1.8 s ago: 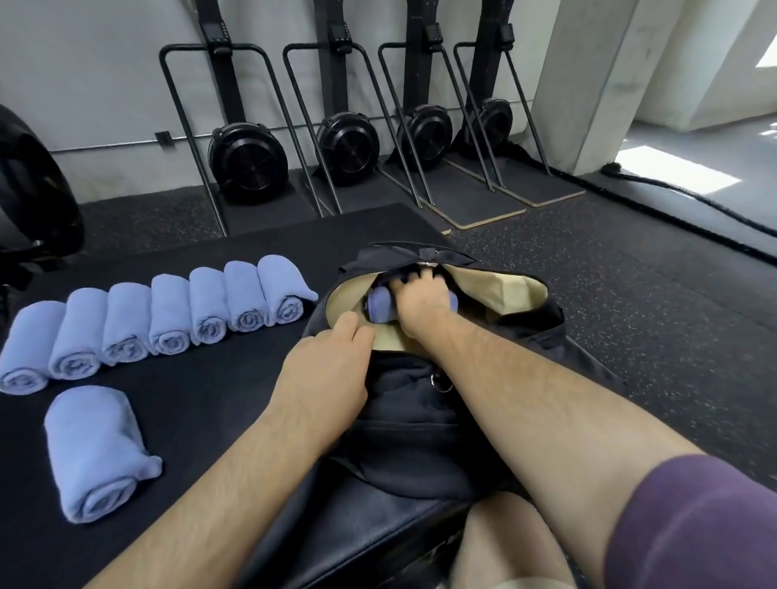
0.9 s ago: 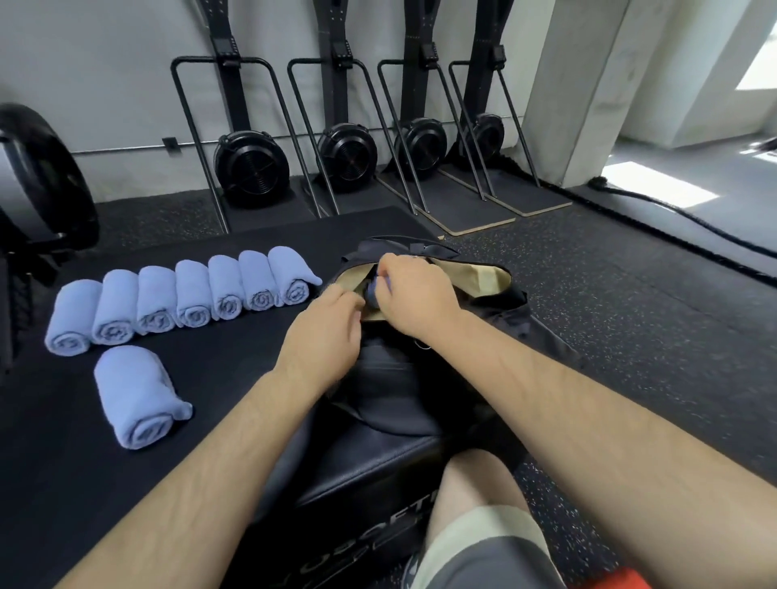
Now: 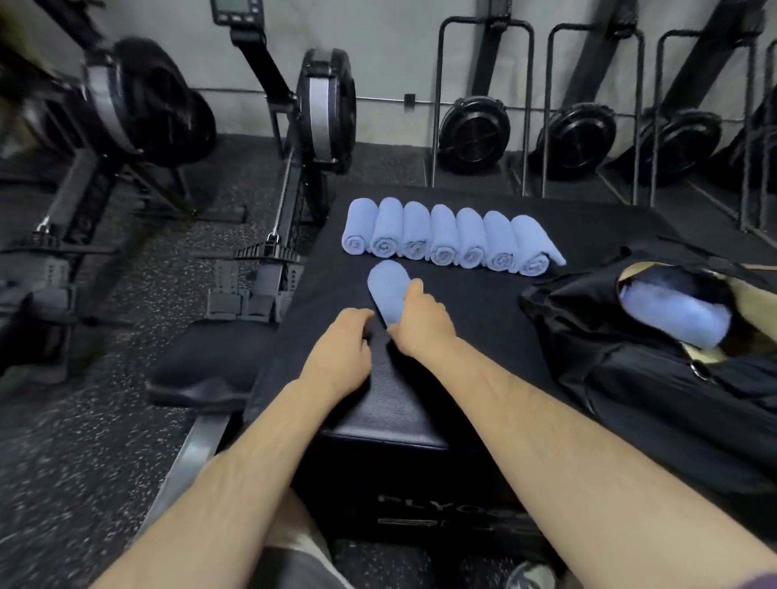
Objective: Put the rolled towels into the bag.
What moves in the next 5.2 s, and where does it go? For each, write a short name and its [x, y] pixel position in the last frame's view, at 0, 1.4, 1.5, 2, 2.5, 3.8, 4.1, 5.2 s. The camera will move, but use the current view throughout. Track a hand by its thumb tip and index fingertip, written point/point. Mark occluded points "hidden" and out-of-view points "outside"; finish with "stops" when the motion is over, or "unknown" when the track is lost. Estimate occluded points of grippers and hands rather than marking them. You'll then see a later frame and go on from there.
black duffel bag: [662, 364] [660, 369] [659, 372] [655, 370] [651, 366] [706, 322] stops
rolled blue towel: [392, 293] [668, 315] [657, 320] [648, 323] [653, 312] [685, 308] stops
rolled blue towel: [532, 244] [532, 244] [532, 244] [532, 244] [532, 244] [533, 234] [534, 238] [711, 322]
left hand: [359, 344]/[370, 318] [635, 340]/[656, 315] [630, 339]/[641, 324] [666, 411]/[652, 377] [652, 400]/[643, 391] [513, 263]/[506, 238] [510, 274]/[504, 246] [672, 338]/[689, 296]
right hand: [389, 327]/[413, 294] [681, 335]/[677, 298] [663, 338]/[655, 301] [651, 341]/[650, 311] [663, 322]/[655, 294] [531, 246]/[531, 237] [523, 259]/[531, 247] [723, 343]/[723, 296]

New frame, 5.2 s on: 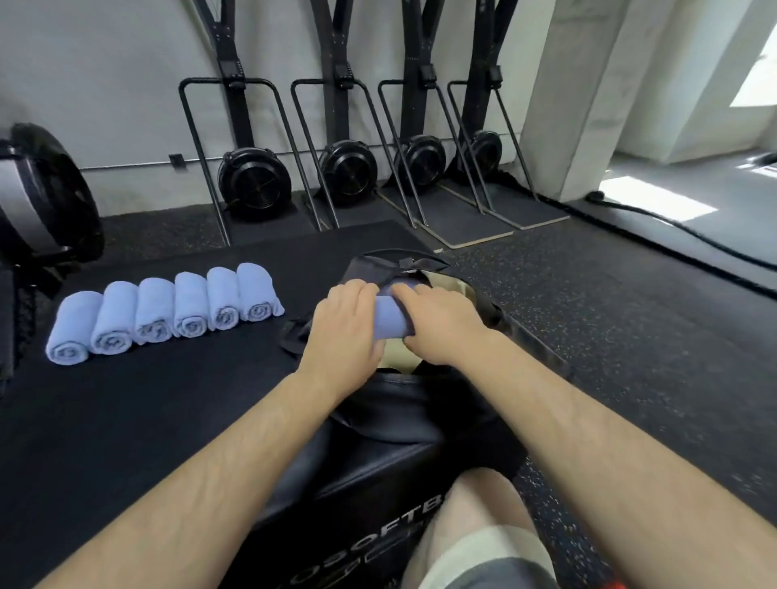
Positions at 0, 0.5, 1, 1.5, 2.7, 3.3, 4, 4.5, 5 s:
black duffel bag: [413, 364] [412, 352] [408, 354] [405, 354] [400, 357] [409, 334] stops
rolled blue towel: [391, 316] [386, 332] [386, 334] [390, 331] [384, 322] stops
rolled blue towel: [256, 291] [256, 291] [256, 291] [256, 291] [256, 291] [256, 291] [264, 276] [313, 313] [392, 330]
left hand: [371, 340]/[367, 302] [333, 314]/[324, 305] [352, 322]/[328, 296] [374, 361]/[368, 354] [358, 350]/[368, 347] [217, 334]/[230, 334] [235, 332]/[233, 318] [287, 335]/[292, 278] [380, 352]/[365, 333]
right hand: [406, 328]/[395, 292] [391, 347]/[385, 323] [387, 349]/[383, 326] [397, 363]/[402, 305] [384, 306]/[388, 312] [232, 326]/[242, 327] [268, 301]/[266, 282] [343, 330]/[333, 318] [411, 358]/[407, 313]

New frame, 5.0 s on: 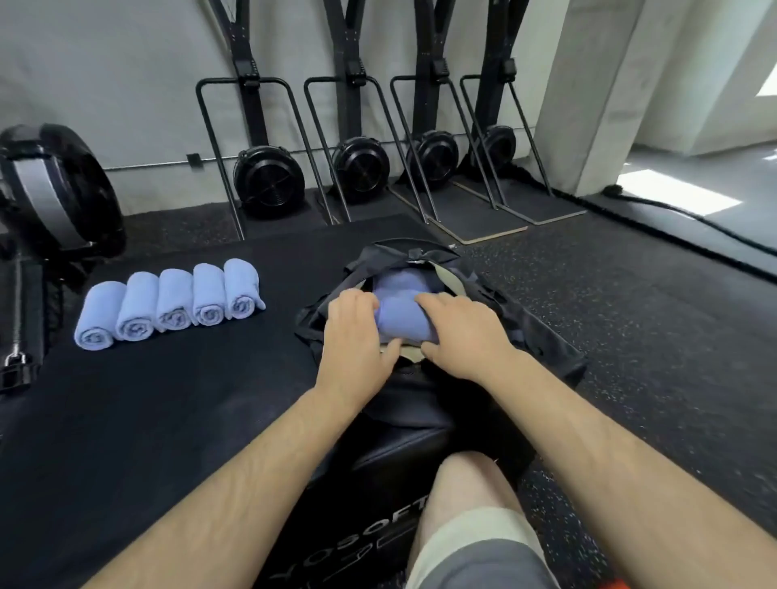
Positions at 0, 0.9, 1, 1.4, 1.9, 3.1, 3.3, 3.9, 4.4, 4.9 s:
black duffel bag: [419, 346] [419, 333] [415, 331] [420, 329] [417, 325] [419, 330] [419, 329] [432, 317] stops
rolled blue towel: [403, 316] [391, 324] [391, 322] [395, 323] [399, 341] [395, 336] [393, 338] [405, 332] stops
left hand: [391, 337]/[377, 317] [390, 366]/[408, 368] [389, 363]/[407, 365] [384, 362]/[403, 367] [437, 381]/[421, 396] [384, 367]/[398, 374] [380, 365]/[391, 371] [301, 299]/[313, 313] [198, 307]/[212, 322] [215, 319]/[224, 309]
right hand: [422, 343]/[419, 300] [389, 343]/[386, 314] [390, 342]/[388, 318] [401, 363]/[383, 338] [396, 362]/[391, 343] [414, 344]/[412, 321] [404, 349]/[410, 325] [318, 287]/[329, 305] [213, 303]/[229, 319] [228, 312]/[235, 303]

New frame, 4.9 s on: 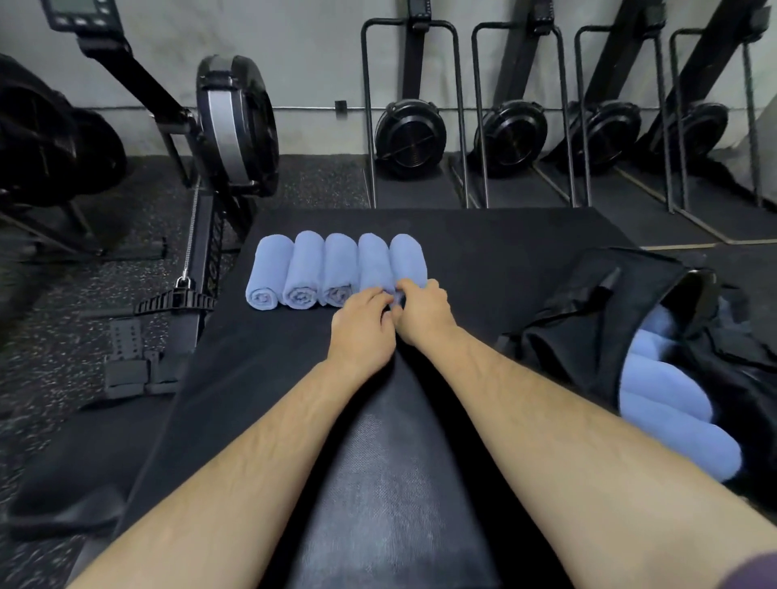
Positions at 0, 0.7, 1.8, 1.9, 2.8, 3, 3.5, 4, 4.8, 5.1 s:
black duffel bag: [656, 370] [656, 370] [618, 374] [620, 376] [611, 371] [618, 369] [599, 370] [585, 364] [589, 371] [645, 357]
rolled blue towel: [409, 266] [574, 373] [690, 421] [688, 429] [674, 480] [685, 482] [736, 469] hidden hidden hidden
left hand: [385, 311]/[392, 299] [543, 396]/[553, 345] [722, 527]/[666, 518] [728, 538]/[662, 517] [624, 483]/[626, 492] [662, 489]/[628, 490] [670, 453]/[639, 464] [658, 389]/[667, 379] [742, 339]/[729, 383] [533, 312]/[552, 333]
right hand: [395, 302]/[400, 291] [611, 414]/[611, 361] [675, 463]/[691, 418] [682, 469]/[688, 419] [680, 479]/[648, 447] [684, 463]/[690, 451] outside outside outside [566, 307]/[553, 338]

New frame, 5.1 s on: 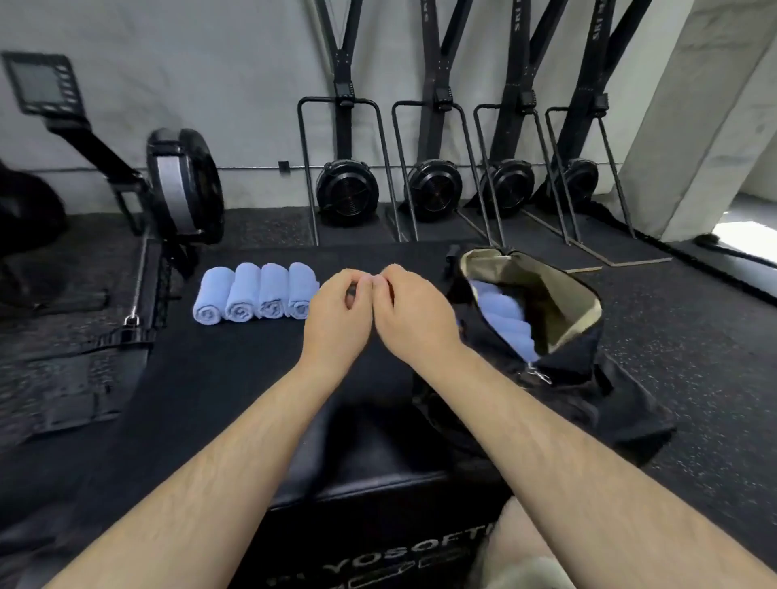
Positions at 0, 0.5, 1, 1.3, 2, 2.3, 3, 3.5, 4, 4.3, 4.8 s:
black duffel bag: [522, 346] [522, 346] [522, 346] [522, 346] [522, 346] [522, 346] [522, 346] [479, 380] [481, 374] [487, 373] [488, 363]
rolled blue towel: [302, 290] [302, 290] [307, 283] [344, 320] [378, 371] [368, 348] [438, 322] [511, 263] [500, 303] [488, 288] [482, 286]
rolled blue towel: [273, 290] [273, 290] [279, 283] [313, 323] [347, 377] stops
rolled blue towel: [243, 291] [243, 291] [252, 286] [284, 324] [304, 376] [308, 369] stops
rolled blue towel: [212, 295] [212, 295] [226, 288] [254, 324] [267, 378] stops
left hand: [367, 279]/[379, 291] [242, 280]/[249, 292] [253, 301]/[246, 307] [283, 340]/[273, 343] [317, 398]/[303, 385] [317, 388]/[308, 354] [419, 331]/[422, 302] [494, 287]/[477, 252] [453, 287]/[460, 275] [450, 281]/[463, 264] [453, 283]/[467, 273]
right hand: [381, 274]/[383, 295] [254, 281]/[263, 282] [264, 298]/[273, 295] [297, 345]/[302, 333] [370, 387]/[378, 366] [380, 364]/[382, 331] [443, 338]/[445, 308] [524, 289]/[527, 253] [492, 313]/[493, 286] [492, 291]/[485, 272] [492, 290]/[486, 273]

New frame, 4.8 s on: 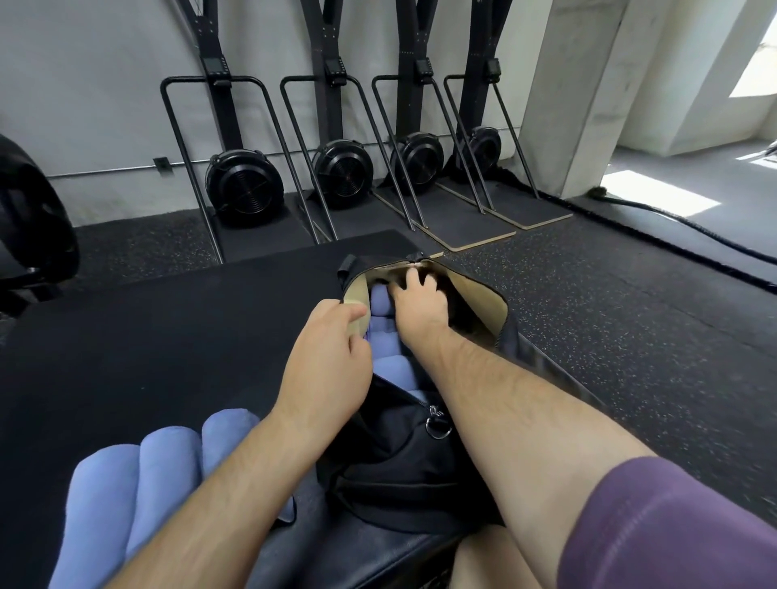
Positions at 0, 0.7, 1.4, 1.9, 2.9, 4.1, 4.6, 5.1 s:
black duffel bag: [413, 401] [426, 421] [426, 421] [426, 421] [426, 421] [420, 413] [426, 432] [421, 423]
rolled blue towel: [395, 300] [399, 306] [404, 314] [404, 314] hidden hidden hidden hidden
rolled blue towel: [233, 449] [233, 449] [242, 448] [237, 454] [406, 279] [410, 307] [405, 313] [392, 369]
left hand: [345, 329]/[363, 308] [323, 341]/[335, 331] [189, 491]/[180, 464] [204, 496]/[194, 407] [402, 360]/[388, 336] [347, 367]/[358, 369] [366, 357]/[373, 365] [167, 450]/[200, 442]
right hand: [406, 304]/[398, 283] [352, 318]/[360, 327] [203, 492]/[216, 453] [244, 476]/[223, 445] [399, 313]/[423, 252] [381, 336]/[387, 302] [383, 326]/[387, 309] [192, 439]/[201, 454]

